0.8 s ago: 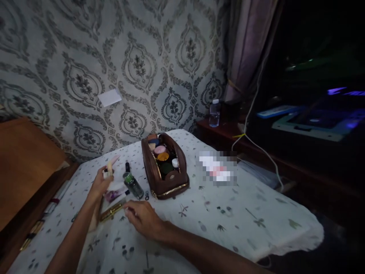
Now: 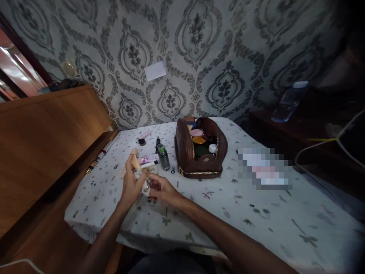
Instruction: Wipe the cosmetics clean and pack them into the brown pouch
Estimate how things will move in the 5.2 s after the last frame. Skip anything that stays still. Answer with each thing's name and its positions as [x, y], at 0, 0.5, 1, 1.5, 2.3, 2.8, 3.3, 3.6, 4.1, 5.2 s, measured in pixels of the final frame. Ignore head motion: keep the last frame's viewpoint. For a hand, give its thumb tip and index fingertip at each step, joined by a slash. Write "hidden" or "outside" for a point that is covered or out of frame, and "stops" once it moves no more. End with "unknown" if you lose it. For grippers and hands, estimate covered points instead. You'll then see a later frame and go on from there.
slim beige tube with silver cap: [140, 163] [134, 189] [138, 167] [145, 171] [147, 178] [139, 178] [139, 180] [138, 180] [137, 176] [148, 185]
white wipe: [145, 186] [120, 182] [145, 194] [145, 199] [138, 192] [122, 184] [123, 177] [119, 178] [138, 181] [149, 206]
right hand: [144, 193]/[141, 176] [142, 203]/[134, 191] [141, 193]/[146, 192] [148, 176]/[151, 177] [151, 174]/[154, 172] [151, 172]/[155, 173] [151, 174]/[157, 185] [150, 175]/[156, 185] [145, 184]/[150, 190] [148, 177]/[154, 179]

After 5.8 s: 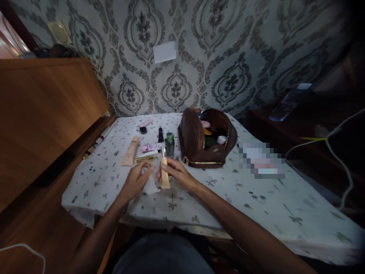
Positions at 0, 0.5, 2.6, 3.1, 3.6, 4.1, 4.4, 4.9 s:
slim beige tube with silver cap: [165, 170] [160, 168] [206, 104] hidden hidden hidden hidden hidden
white wipe: [151, 183] [145, 177] hidden hidden hidden hidden hidden [193, 190]
left hand: [154, 168]/[154, 168] [147, 161]/[145, 165] unknown
right hand: [161, 166]/[160, 170] [156, 173]/[153, 170] [213, 92]/[210, 99] [205, 107]/[201, 109] [200, 109]/[197, 109] [200, 111]/[198, 113] [206, 103]/[202, 105] [211, 111]/[207, 116]

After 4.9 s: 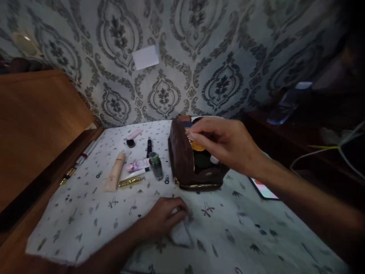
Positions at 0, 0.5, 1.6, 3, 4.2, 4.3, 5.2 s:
white wipe: [180, 231] [155, 238] hidden [163, 181] [155, 185] [152, 187] [164, 199]
green bottle: [156, 166] [156, 166] [156, 166] [157, 161] [165, 169] [163, 170] hidden
left hand: [186, 211]/[188, 216] [163, 219]/[166, 222] [141, 136]/[135, 130] [162, 159]/[165, 156] [150, 170]/[155, 163] [156, 180]/[154, 167] [172, 210]/[170, 187]
right hand: [190, 134]/[187, 139] [156, 192]/[154, 195] [151, 198]/[150, 200] [161, 186]/[159, 171] [153, 192]/[152, 180] [152, 193]/[152, 180] [160, 206]/[163, 199]

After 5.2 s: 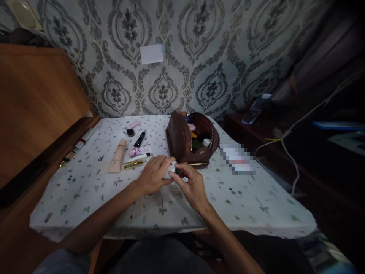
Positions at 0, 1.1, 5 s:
green bottle: hidden [167, 183] [190, 121]
left hand: [177, 178]/[175, 161] [167, 193]/[165, 180] [171, 170]/[167, 178]
right hand: [171, 171]/[172, 168] [177, 194]/[173, 187] [195, 120]/[190, 115]

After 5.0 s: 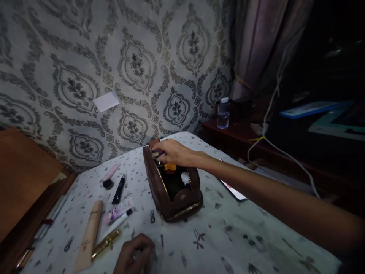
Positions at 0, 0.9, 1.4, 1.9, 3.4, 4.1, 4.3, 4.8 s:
white wipe: hidden hidden [125, 270] [113, 242] [94, 269] [106, 248] outside outside
black tube with silver cap: [119, 189] [119, 189] [140, 221] [130, 241] [126, 249] [124, 224] [129, 260] [122, 268]
left hand: [150, 243]/[152, 255] [121, 193]/[118, 186] [127, 227]/[132, 219] [101, 218]/[109, 208] [96, 223]/[108, 222] [115, 249]/[118, 246] outside/[118, 273] outside
right hand: [159, 158]/[152, 154] [129, 222]/[126, 213] [133, 225]/[131, 222] [114, 258]/[118, 253] [112, 265]/[119, 252] [123, 250]/[128, 242] outside/[121, 263] outside

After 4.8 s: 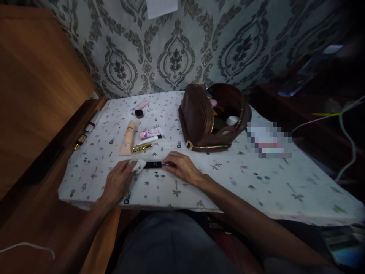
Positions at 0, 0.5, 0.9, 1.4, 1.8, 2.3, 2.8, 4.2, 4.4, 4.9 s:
white wipe: [139, 166] [157, 163] [136, 161] [145, 164] [135, 168] [160, 168] [130, 174] [139, 170] [140, 166] [127, 147]
black tube with silver cap: [153, 164] [148, 162] [154, 163] [155, 166] [150, 168] [147, 169] [147, 171] [152, 170] [154, 166] [158, 145]
left hand: [132, 170]/[137, 162] [150, 167]/[154, 160] [132, 164]/[136, 157] [143, 165]/[144, 161] [132, 170]/[135, 165] [155, 172]/[157, 164] [126, 176]/[129, 170] [147, 177]/[137, 176] [149, 169]/[137, 173] [123, 141]/[130, 145]
right hand: [163, 167]/[162, 166] [165, 166]/[165, 167] [164, 166]/[163, 166] [163, 168]/[163, 168] [162, 168]/[160, 166] [166, 169]/[161, 170] [163, 170]/[161, 171] [160, 167]/[165, 168] [162, 161]/[168, 163] [175, 145]/[178, 150]

